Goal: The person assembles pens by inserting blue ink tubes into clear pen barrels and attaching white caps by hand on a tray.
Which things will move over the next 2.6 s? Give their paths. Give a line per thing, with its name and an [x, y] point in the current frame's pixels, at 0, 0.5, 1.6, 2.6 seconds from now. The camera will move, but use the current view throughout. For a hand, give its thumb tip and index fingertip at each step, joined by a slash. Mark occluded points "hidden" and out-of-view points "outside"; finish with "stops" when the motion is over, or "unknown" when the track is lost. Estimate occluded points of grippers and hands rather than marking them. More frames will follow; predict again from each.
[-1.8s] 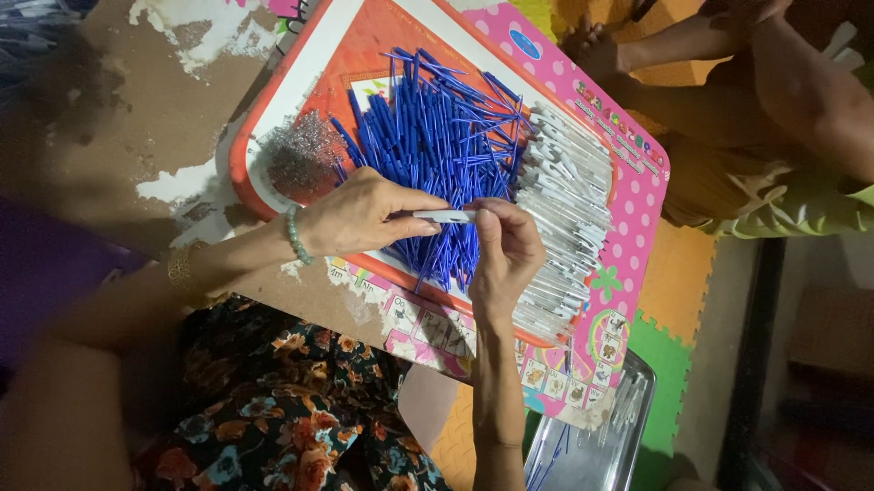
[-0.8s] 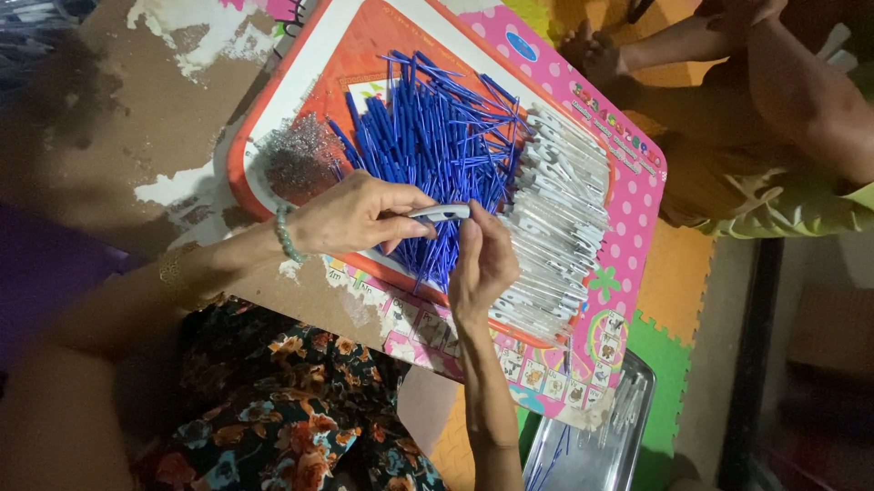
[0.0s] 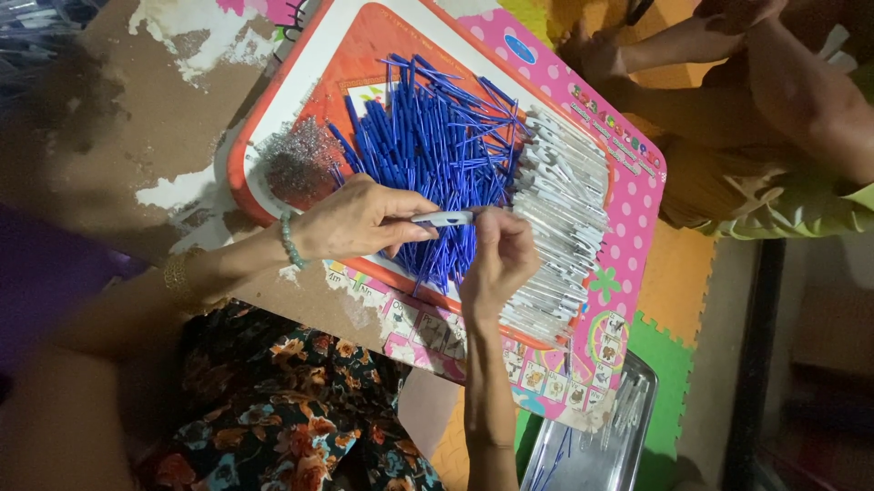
clear pen barrel with white end: [440, 218] [436, 220] [414, 217] [416, 223]
right hand: [488, 212]/[481, 217] [522, 213]/[507, 221] [531, 219]/[526, 208] [498, 226]/[497, 213]

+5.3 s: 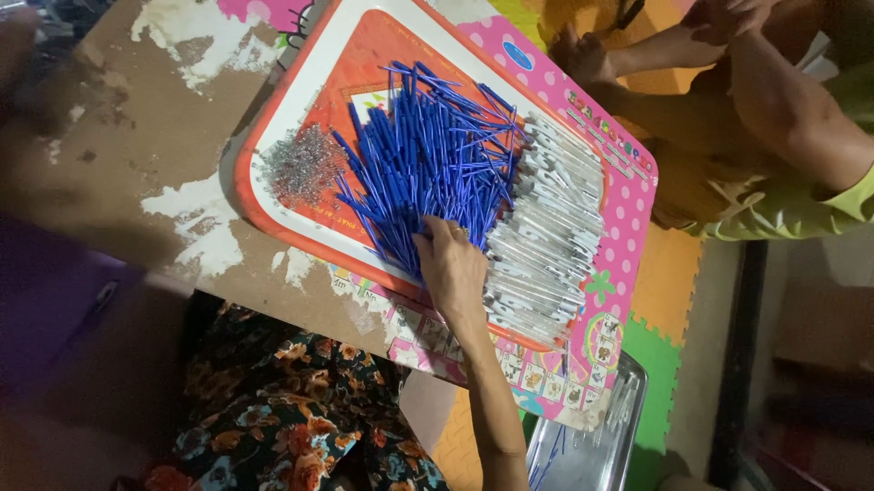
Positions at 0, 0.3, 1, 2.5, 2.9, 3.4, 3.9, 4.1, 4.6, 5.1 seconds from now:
blue ink tube: hidden hidden hidden [304, 111] [316, 112] [326, 114] [359, 141] [346, 131] [337, 122] [357, 121]
right hand: [414, 241]/[423, 223] [413, 240]/[423, 223] [417, 246]/[426, 229] [344, 217]/[337, 229] [367, 199]/[364, 187] [366, 200]/[364, 188] [368, 191]/[389, 170] [383, 185]/[391, 174] [403, 204]/[398, 193] [420, 226]/[421, 204]

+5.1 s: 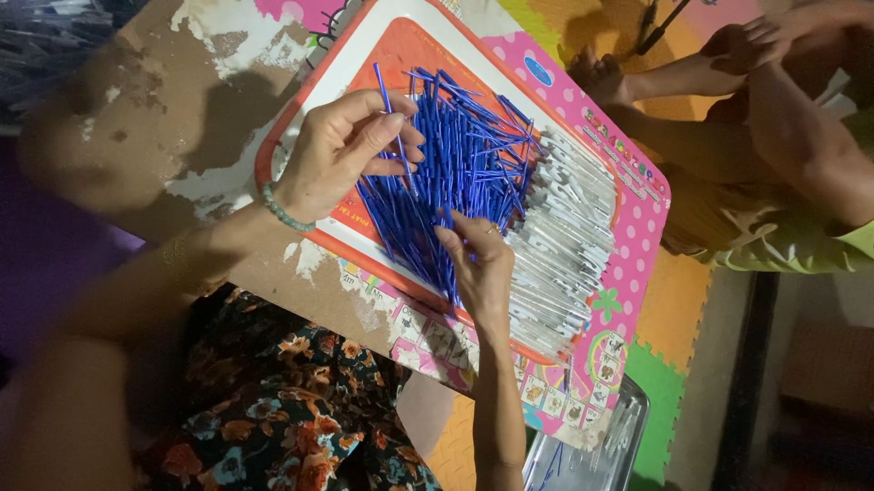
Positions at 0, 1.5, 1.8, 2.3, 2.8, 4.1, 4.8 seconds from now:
blue ink tube: [396, 130] [428, 132] [424, 131] [427, 134] [436, 165] [469, 169] [472, 179]
blue pen plunger: [448, 221] [449, 226] [446, 229] [476, 228] [559, 264] [499, 300] [488, 295]
left hand: [397, 123]/[416, 113] [437, 125]/[453, 115] [432, 125]/[449, 113] [431, 132]/[450, 115] [445, 174]/[459, 160] [481, 160]/[497, 146] [481, 173]/[500, 156]
right hand: [442, 234]/[443, 214] [438, 242]/[446, 224] [442, 241]/[444, 224] [463, 237]/[475, 225] [547, 271]/[538, 260] [472, 281]/[477, 274] [457, 281]/[464, 270]

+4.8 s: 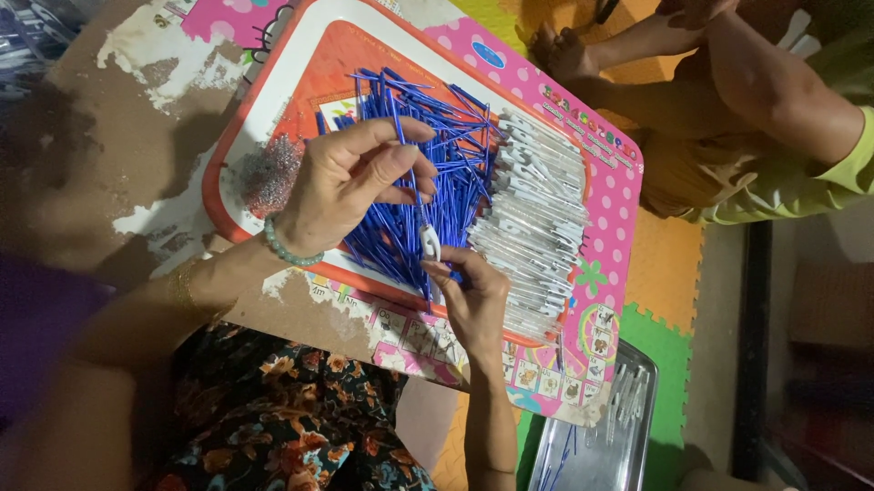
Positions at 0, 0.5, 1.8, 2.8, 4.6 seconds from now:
blue ink tube: [407, 160] [441, 188] hidden hidden hidden
blue pen plunger: [457, 277] hidden [488, 227] [473, 239] hidden
clear pen barrel with white end: [432, 251] [434, 243] [425, 231] [426, 247] hidden
left hand: [413, 152]/[433, 133] [440, 219]/[462, 189] [434, 249]/[459, 217] [423, 262]/[447, 238] unknown
right hand: [425, 268]/[430, 255] [433, 242]/[435, 234] [508, 228]/[504, 214] [475, 240]/[475, 224] [453, 287]/[455, 275]

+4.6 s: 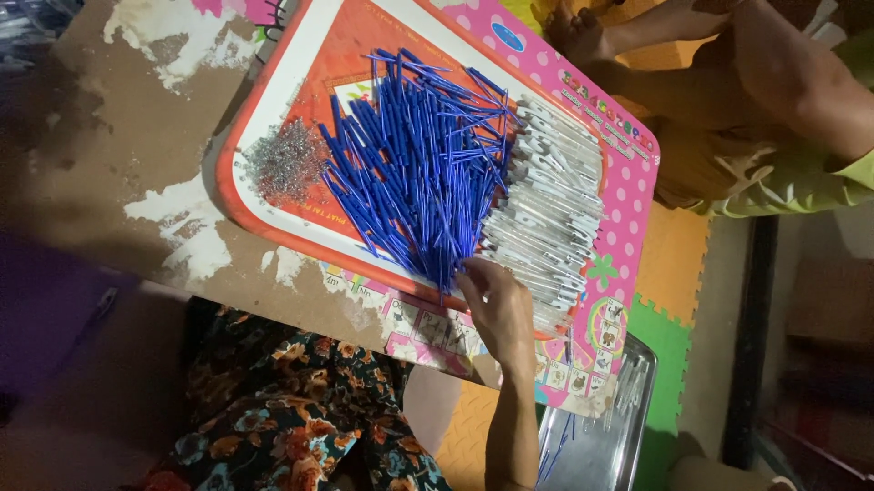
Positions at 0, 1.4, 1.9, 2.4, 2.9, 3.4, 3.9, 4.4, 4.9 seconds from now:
blue ink tube: hidden [292, 161] [344, 203] [353, 125] [362, 134] [366, 138] [409, 181] [594, 254] [642, 277]
right hand: [458, 278]/[460, 266] [379, 205]/[380, 190] [422, 201]/[415, 197] [434, 210]/[430, 201] [429, 215]/[427, 205] [425, 217]/[421, 205] [399, 228]/[403, 214] [545, 273]/[539, 265] [603, 284]/[596, 277]

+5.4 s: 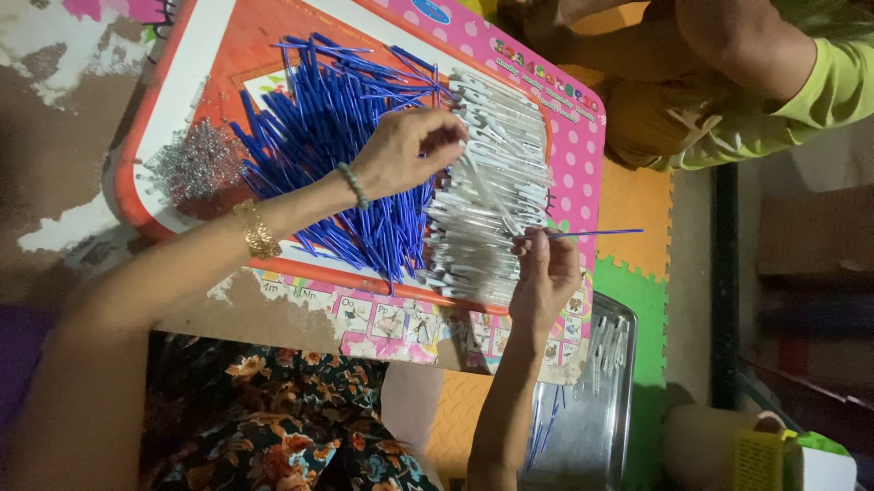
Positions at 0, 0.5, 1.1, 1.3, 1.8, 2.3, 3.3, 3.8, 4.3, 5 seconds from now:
blue ink tube: [584, 233] [561, 169] [511, 157] [501, 149] hidden hidden hidden hidden hidden hidden
clear pen barrel with white end: [481, 180] [453, 174] [417, 201] [403, 195] [347, 168] [246, 120] [274, 162] [302, 190] [298, 200] [309, 205]
blue pen plunger: hidden hidden hidden hidden hidden hidden [333, 192] [362, 188] [358, 195] [370, 197]
left hand: [460, 151]/[465, 138] [441, 197]/[455, 151] [417, 197]/[432, 182] [404, 191]/[420, 175] [342, 163]/[364, 138] [247, 127]/[269, 82] [302, 180]/[302, 175] [307, 202]/[325, 191] [304, 217]/[341, 189] [319, 219]/[346, 200]
right hand: [541, 235]/[546, 228] [489, 180]/[499, 175] [445, 180]/[458, 176] [428, 175]/[438, 170] [370, 142]/[376, 89] [282, 219]/[279, 204] [342, 200]/[344, 187] [394, 184]/[391, 179] [390, 189]/[387, 185] [375, 194]/[378, 186]

